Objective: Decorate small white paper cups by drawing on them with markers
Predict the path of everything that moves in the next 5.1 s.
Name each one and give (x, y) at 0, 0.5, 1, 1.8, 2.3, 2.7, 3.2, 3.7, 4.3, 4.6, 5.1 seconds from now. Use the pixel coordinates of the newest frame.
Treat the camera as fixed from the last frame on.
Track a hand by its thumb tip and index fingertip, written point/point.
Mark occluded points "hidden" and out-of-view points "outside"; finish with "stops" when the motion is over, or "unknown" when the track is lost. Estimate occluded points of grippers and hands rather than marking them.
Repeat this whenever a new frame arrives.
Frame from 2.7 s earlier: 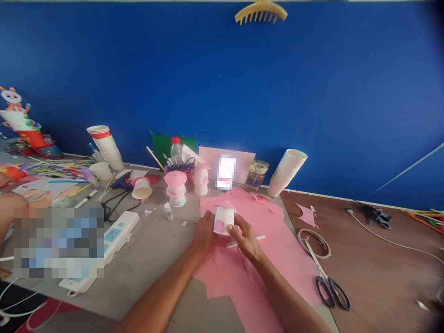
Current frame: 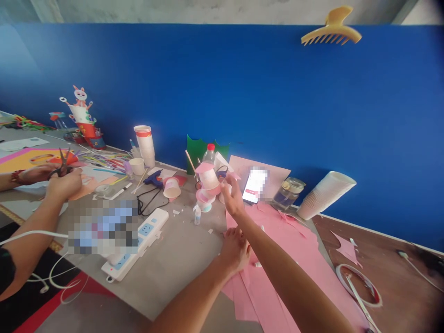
small clear glue bottle: (197, 216) (197, 216) (197, 216) (197, 216) (197, 216) (197, 216) (197, 216) (226, 224) (275, 237) (277, 239) (279, 240)
right hand: (222, 183)/(226, 175) (282, 219)/(276, 210) (289, 241)/(282, 232) (280, 245)/(276, 234) (290, 239)/(288, 230) (285, 240)/(283, 231) (284, 239)/(281, 231) (284, 238)/(280, 232) (281, 251)/(276, 237) (274, 247)/(268, 241) (278, 249)/(273, 243)

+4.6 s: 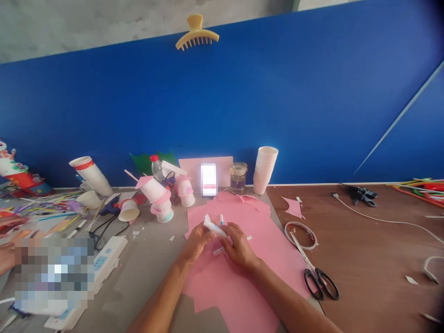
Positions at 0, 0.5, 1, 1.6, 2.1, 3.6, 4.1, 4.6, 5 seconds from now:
left hand: (215, 232)/(217, 225) (186, 214)/(199, 215) (186, 220)/(181, 207) (198, 225)/(202, 223) (205, 226)/(207, 214) (201, 224)/(203, 216) (207, 224)/(214, 226) (212, 228)/(214, 226) (214, 229)/(214, 228)
right hand: (221, 235)/(216, 232) (226, 235)/(221, 232) (226, 236)/(220, 231) (225, 235)/(220, 229) (225, 234)/(219, 231) (225, 233)/(218, 230) (225, 231)/(220, 226) (221, 233)/(217, 235) (220, 236)/(223, 239)

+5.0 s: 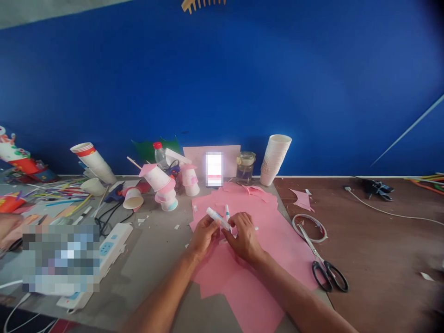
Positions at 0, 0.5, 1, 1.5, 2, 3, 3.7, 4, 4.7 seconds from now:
left hand: (220, 219)/(220, 218) (220, 220)/(220, 219) (221, 220)/(220, 220) (221, 221)/(220, 223) (221, 221)/(221, 222) (213, 216)/(211, 210) (210, 214)/(212, 206) (212, 217)/(214, 207) (221, 224)/(215, 210)
right hand: (226, 227)/(229, 229) (223, 230)/(225, 222) (225, 228)/(223, 224) (226, 227)/(226, 228) (225, 228)/(227, 224) (232, 222)/(225, 216) (231, 224)/(224, 217) stops

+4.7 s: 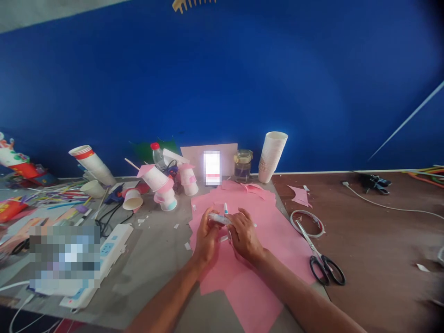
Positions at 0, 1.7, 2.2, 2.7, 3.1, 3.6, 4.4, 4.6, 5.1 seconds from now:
small clear glue bottle: (220, 219) hidden (179, 212) stops
white marker with teal band: (228, 225) (228, 225) (228, 225) (228, 225) (228, 225) (228, 225) (241, 203) (242, 203) (249, 206)
plain white paper cup: hidden hidden hidden hidden (276, 134) (236, 194) (210, 214) (216, 218) (216, 216)
left hand: (219, 222)/(214, 209) (223, 231)/(224, 233) (223, 229)/(227, 227) (223, 228)/(227, 228) (223, 228)/(227, 229) (221, 223)/(215, 207) (215, 217)/(209, 209) (221, 223)/(216, 211) (219, 221)/(207, 203)

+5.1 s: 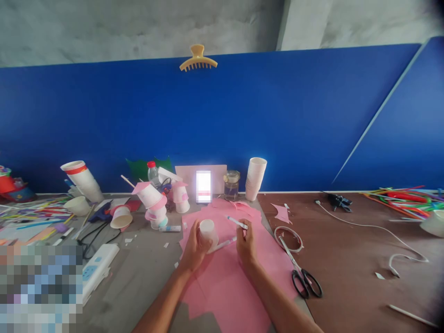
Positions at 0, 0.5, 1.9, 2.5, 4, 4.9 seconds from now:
white marker with teal band: (238, 223) hidden (225, 241) (225, 239) (230, 240) (223, 236)
left hand: (210, 238)/(199, 220) (208, 241)/(202, 224) (213, 238)/(208, 223) (207, 234)/(203, 224) (212, 248)/(216, 241) (218, 248)/(225, 257)

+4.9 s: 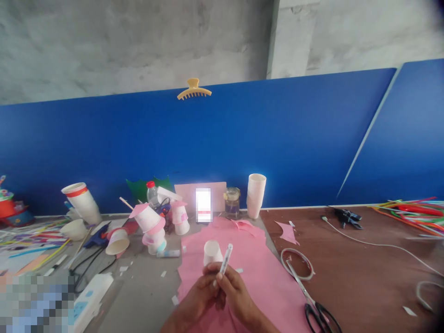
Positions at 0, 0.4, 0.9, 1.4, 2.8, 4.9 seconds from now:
white marker with teal band: (225, 263) (231, 257) (231, 257) (234, 256) (234, 254) (235, 269)
left hand: (219, 278)/(227, 289) (227, 276)/(235, 276) (228, 278)/(234, 271) (228, 278)/(234, 276) (225, 274)/(225, 292) unknown
right hand: (217, 272)/(208, 271) (224, 266)/(213, 276) (224, 265)/(213, 274) (226, 266)/(214, 274) (228, 257)/(223, 272) (227, 260)/(225, 252)

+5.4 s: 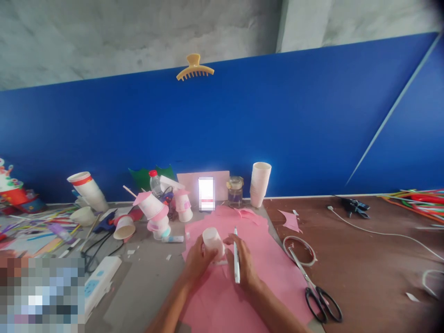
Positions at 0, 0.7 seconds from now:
white marker with teal band: (236, 257) (234, 273)
right hand: (228, 252)/(227, 237) (226, 262)/(225, 246)

